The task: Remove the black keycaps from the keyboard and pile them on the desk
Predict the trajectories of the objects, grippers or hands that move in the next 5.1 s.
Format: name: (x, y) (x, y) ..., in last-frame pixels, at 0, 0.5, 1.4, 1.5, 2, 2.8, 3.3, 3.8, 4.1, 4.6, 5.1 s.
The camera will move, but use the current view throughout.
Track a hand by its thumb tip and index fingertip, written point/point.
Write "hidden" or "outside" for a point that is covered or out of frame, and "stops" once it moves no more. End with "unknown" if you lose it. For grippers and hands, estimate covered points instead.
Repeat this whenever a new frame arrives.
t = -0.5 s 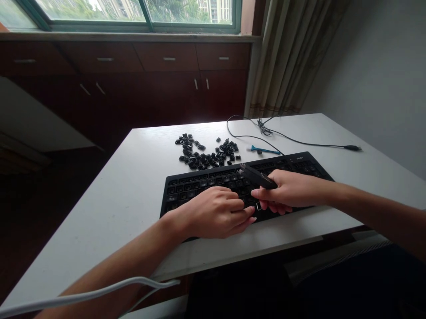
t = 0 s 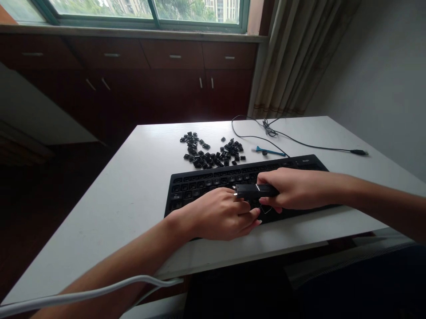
black keycap puller: (257, 191) (256, 189) (255, 216) (256, 216) (266, 188) (270, 177) (304, 174) (304, 177) (296, 172) (289, 179) (289, 179)
black keyboard: (249, 192) (249, 192) (247, 194) (248, 193) (249, 194) (254, 193) (255, 192) (256, 193) stops
left hand: (257, 221)/(255, 216) (255, 220)/(253, 218) (231, 167)/(217, 180) (233, 170)/(218, 181) (234, 172)/(221, 183) (259, 209)/(254, 194) (256, 208)/(244, 208) (262, 218)/(248, 216) (246, 195)/(243, 196) (245, 197)/(238, 200) (245, 197)/(238, 200)
right hand: (265, 204)/(268, 200) (267, 205)/(268, 205) (274, 203)/(267, 207) (274, 203)/(267, 207) (274, 210)/(277, 210) (268, 193)/(265, 203) (290, 168)/(288, 185) (299, 163)/(298, 195) (286, 160)/(289, 192) (273, 175)/(279, 203) (271, 182)/(286, 209)

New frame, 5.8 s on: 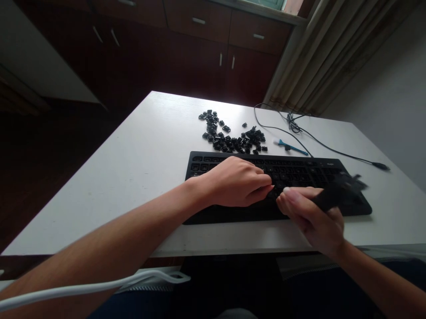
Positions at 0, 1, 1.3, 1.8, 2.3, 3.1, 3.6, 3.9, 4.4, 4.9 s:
black keycap puller: (333, 195) (340, 181) (312, 170) (363, 173) (337, 136) (328, 135) (301, 148) (306, 141) (310, 143) (310, 173)
black keycap: hidden hidden hidden hidden hidden (264, 167) (270, 162) (274, 168) (281, 157) (277, 162)
left hand: (271, 188)/(262, 190) (272, 195)/(267, 193) (270, 203)/(268, 195) (273, 208)/(271, 193) (262, 191)/(274, 184) (270, 177)/(278, 170) (272, 173)/(286, 155) (275, 176)/(287, 167) (281, 163)/(286, 149) (276, 158)/(281, 155)
right hand: (290, 192)/(309, 226) (290, 175)/(305, 205) (280, 174)/(294, 206) (308, 164)/(319, 200) (306, 138)/(319, 160) (351, 116)/(315, 141) (302, 137)/(276, 141) (304, 140)/(300, 137) (303, 145)/(297, 134) (280, 178)/(279, 158)

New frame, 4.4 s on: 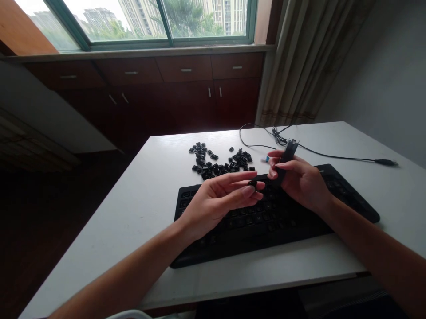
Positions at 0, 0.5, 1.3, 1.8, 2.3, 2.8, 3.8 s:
black keycap puller: (285, 162) (286, 195) (284, 206) (340, 269) (339, 286) (342, 301) outside
black keycap: (253, 184) (253, 188) (253, 195) (301, 239) (301, 253) (300, 264) (296, 275)
left hand: (251, 192)/(259, 175) (249, 186)/(258, 180) (249, 187)/(262, 182) (270, 248)/(288, 241) (282, 265)/(297, 262) (280, 267)/(295, 261) (281, 274)/(292, 267)
right hand: (279, 164)/(271, 155) (259, 204)/(254, 185) (260, 203)/(259, 191) (310, 250)/(306, 235) (309, 266)/(306, 248) (312, 279)/(307, 259) (306, 290)/(300, 269)

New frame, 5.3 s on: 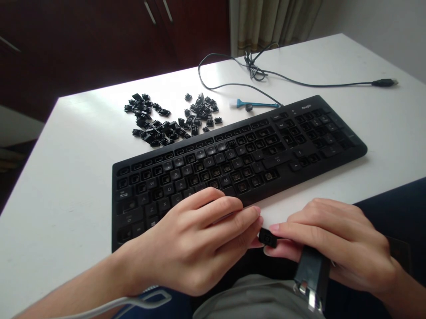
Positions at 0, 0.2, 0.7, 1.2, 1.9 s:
black keycap puller: (312, 276) (312, 275) (295, 273) (289, 268) (288, 266)
black keycap: (268, 237) (267, 237) (261, 224) (251, 225) (258, 227)
left hand: (251, 241)/(261, 230) (251, 241)/(260, 231) (256, 240)/(259, 217) (256, 240)/(268, 214) (257, 245)/(272, 216)
right hand: (277, 244)/(276, 232) (278, 245)/(276, 232) (278, 241)/(272, 226) (263, 241)/(266, 224) (272, 237)/(269, 228)

